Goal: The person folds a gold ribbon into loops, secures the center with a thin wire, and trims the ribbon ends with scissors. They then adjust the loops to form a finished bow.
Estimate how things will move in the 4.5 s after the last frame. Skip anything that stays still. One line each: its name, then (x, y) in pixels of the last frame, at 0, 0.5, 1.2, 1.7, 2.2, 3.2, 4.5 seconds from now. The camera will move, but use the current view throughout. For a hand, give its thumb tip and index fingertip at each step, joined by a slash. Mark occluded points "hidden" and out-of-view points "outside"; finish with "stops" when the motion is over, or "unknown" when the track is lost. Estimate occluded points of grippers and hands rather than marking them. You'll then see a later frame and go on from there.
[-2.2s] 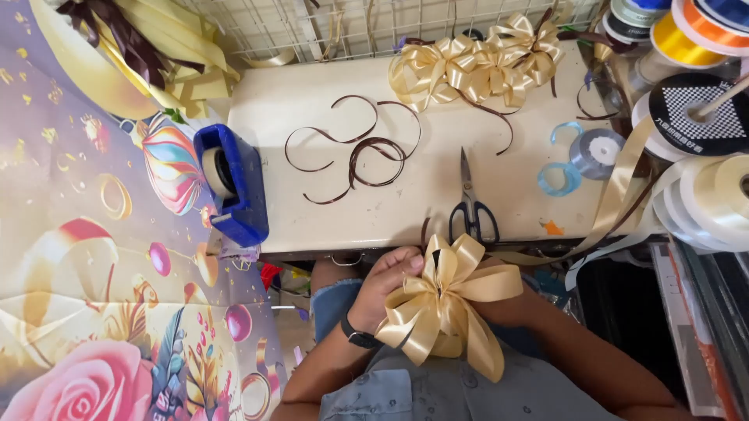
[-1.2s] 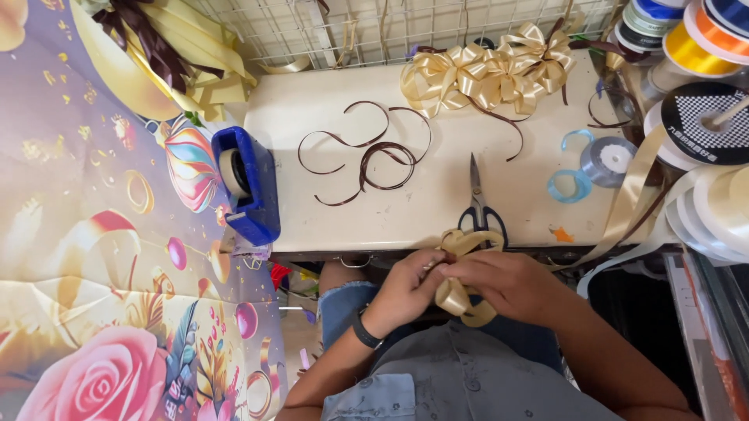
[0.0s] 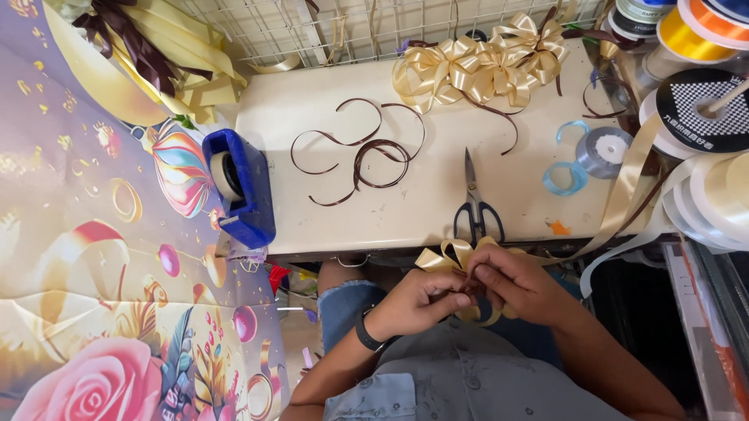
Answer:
large gold ribbon bow: (465, 271) (471, 278) (453, 252) (440, 234) (449, 258) (512, 37) (512, 37)
thin brown ribbon tie: (470, 284) (471, 277) (451, 250) (465, 251) (455, 256) (536, 81) (536, 81)
long gold satin ribbon: (616, 210) (616, 210) (616, 210) (616, 210) (616, 210) (616, 210) (427, 335)
left hand: (477, 293)/(475, 299) (473, 288)/(460, 279) (453, 255)/(456, 262) (437, 241)/(438, 238) (395, 235)/(394, 235) (353, 254)/(350, 231) (441, 286)/(457, 263)
right hand: (482, 267)/(465, 274) (480, 252)/(470, 251) (451, 274)/(455, 253) (524, 240)/(510, 264) (587, 203)/(566, 243) (540, 127)/(548, 91) (435, 335)/(423, 328)

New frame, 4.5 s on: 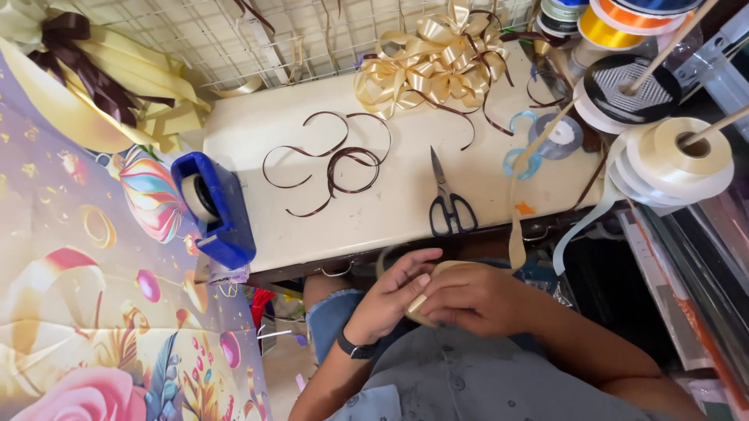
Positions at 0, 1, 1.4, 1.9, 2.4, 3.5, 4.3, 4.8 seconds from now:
long gold satin ribbon: (424, 298) (316, 277) (393, 271) (386, 285) (374, 290) (438, 243) (460, 238) (456, 230)
left hand: (428, 279)/(440, 255) (81, 357)/(82, 358) (374, 265)/(389, 262) (364, 275)/(377, 273) (363, 277)/(376, 276) (395, 269)/(406, 264) (370, 275)/(387, 277) (360, 270)/(378, 270)
right hand: (429, 321)/(417, 318) (564, 186)/(560, 170) (418, 333)/(419, 341) (528, 144)/(538, 124) (574, 141)/(579, 132) (587, 252)/(595, 219) (555, 205)/(545, 232) (551, 210)/(548, 235)

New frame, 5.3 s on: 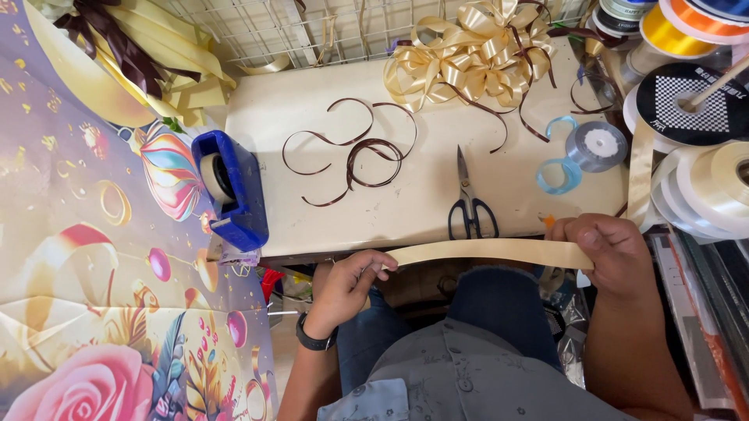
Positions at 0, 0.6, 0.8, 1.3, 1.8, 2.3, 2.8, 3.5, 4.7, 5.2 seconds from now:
long gold satin ribbon: (486, 248) (484, 247) (484, 247) (485, 248) (486, 253) (439, 293) (406, 271) (462, 282) (443, 272) (447, 268)
left hand: (375, 264)/(394, 266) (348, 249)/(362, 234) (346, 247)/(360, 233) (341, 248)/(358, 231) (330, 256)/(346, 225) (434, 269)/(442, 262) (366, 241)/(375, 229) (456, 300)/(458, 270) (443, 269)/(444, 267) (440, 265)/(443, 265)
right hand: (581, 233)/(573, 251) (624, 236)/(611, 260) (627, 237)/(613, 261) (627, 240)/(613, 262) (622, 259)/(599, 273) (443, 296)/(422, 295) (433, 312)/(424, 324) (465, 238)/(443, 219) (452, 266)/(448, 258) (458, 261)/(450, 254)

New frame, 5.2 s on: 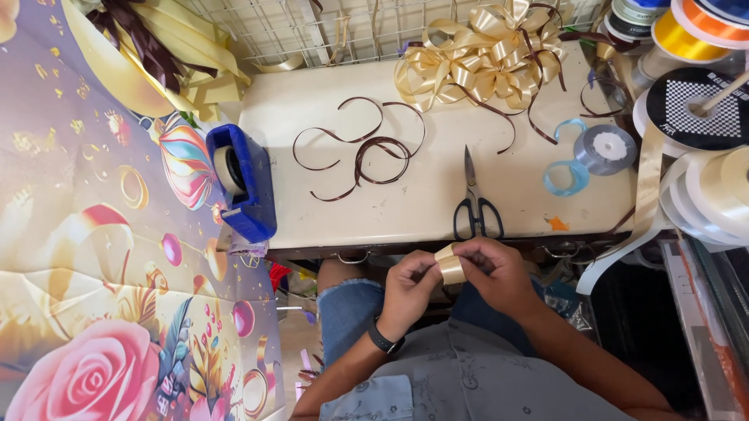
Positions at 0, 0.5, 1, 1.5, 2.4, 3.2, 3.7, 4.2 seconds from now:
long gold satin ribbon: (449, 265) (444, 274) (461, 292) (467, 294) (445, 269) (449, 285) (442, 275) (452, 242)
left hand: (442, 262)/(445, 262) (449, 272)/(450, 268) (464, 288)/(465, 283) (465, 295)/(465, 288) (439, 266)/(441, 264) (437, 282)/(439, 280) (425, 261)/(433, 253) (455, 264)/(456, 257)
right hand: (460, 258)/(452, 252) (455, 271)/(446, 265) (471, 292)/(463, 286) (471, 294)/(480, 283) (449, 301)/(447, 265) (511, 265)/(518, 252) (467, 262)/(446, 240) (476, 241)/(472, 234)

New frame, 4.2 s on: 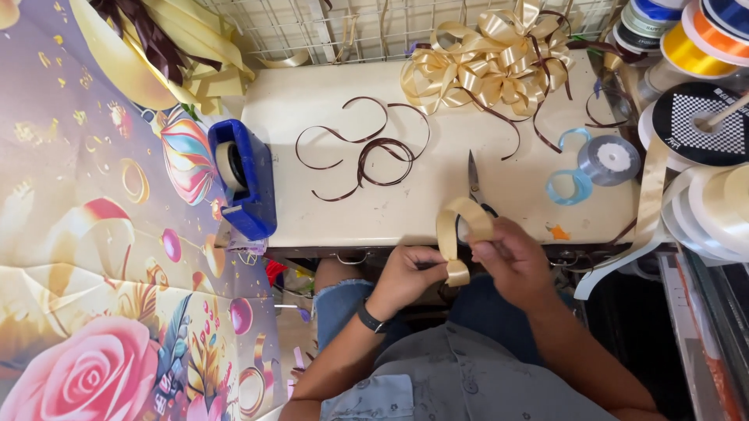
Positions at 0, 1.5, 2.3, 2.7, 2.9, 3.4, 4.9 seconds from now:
long gold satin ribbon: (454, 246) (458, 258) (453, 252) (462, 259) (463, 255) (436, 242) (254, 219)
left hand: (455, 268)/(456, 261) (466, 258)/(465, 257) (460, 261)/(458, 255) (464, 269)/(462, 259) (463, 266)/(460, 257) (444, 248)/(443, 246) (253, 218)/(244, 204)
right hand: (478, 246)/(474, 239) (472, 263)/(471, 244) (469, 258)/(459, 255) (470, 265)/(473, 256) (467, 261)/(473, 259) (451, 266)/(449, 246) (472, 253)/(468, 240)

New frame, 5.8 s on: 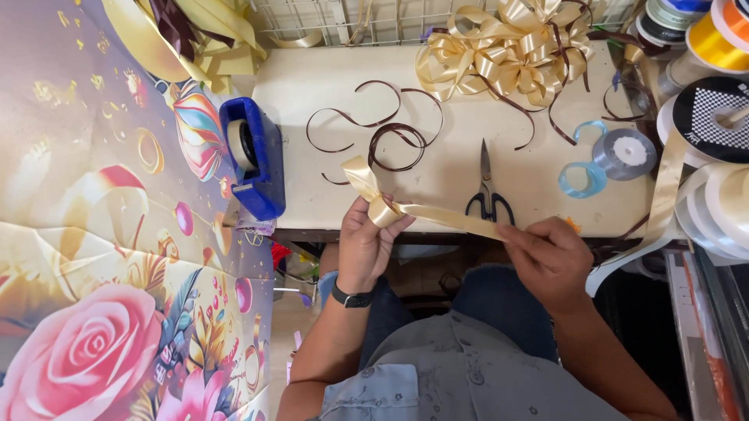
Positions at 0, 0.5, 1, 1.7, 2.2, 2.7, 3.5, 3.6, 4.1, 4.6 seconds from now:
long gold satin ribbon: (384, 206) (398, 215) (386, 217) (449, 231) (455, 233) (450, 249) (462, 257) (460, 251) (468, 241) (455, 247)
left hand: (386, 206)/(385, 199) (401, 210)/(405, 208) (393, 215)/(397, 213) (457, 236)/(455, 228) (459, 236)/(458, 229) (467, 247)/(463, 244) (472, 267)/(472, 257) (473, 261)/(473, 250) (436, 235)/(441, 236) (451, 240)/(458, 237)
right hand: (504, 234)/(501, 224) (461, 274)/(469, 225) (467, 253)/(459, 245) (473, 233)/(473, 199) (469, 235)/(478, 205) (472, 251)/(468, 231) (476, 261)/(482, 265) (475, 264)/(476, 263) (647, 282)/(658, 271) (499, 274)/(479, 236)

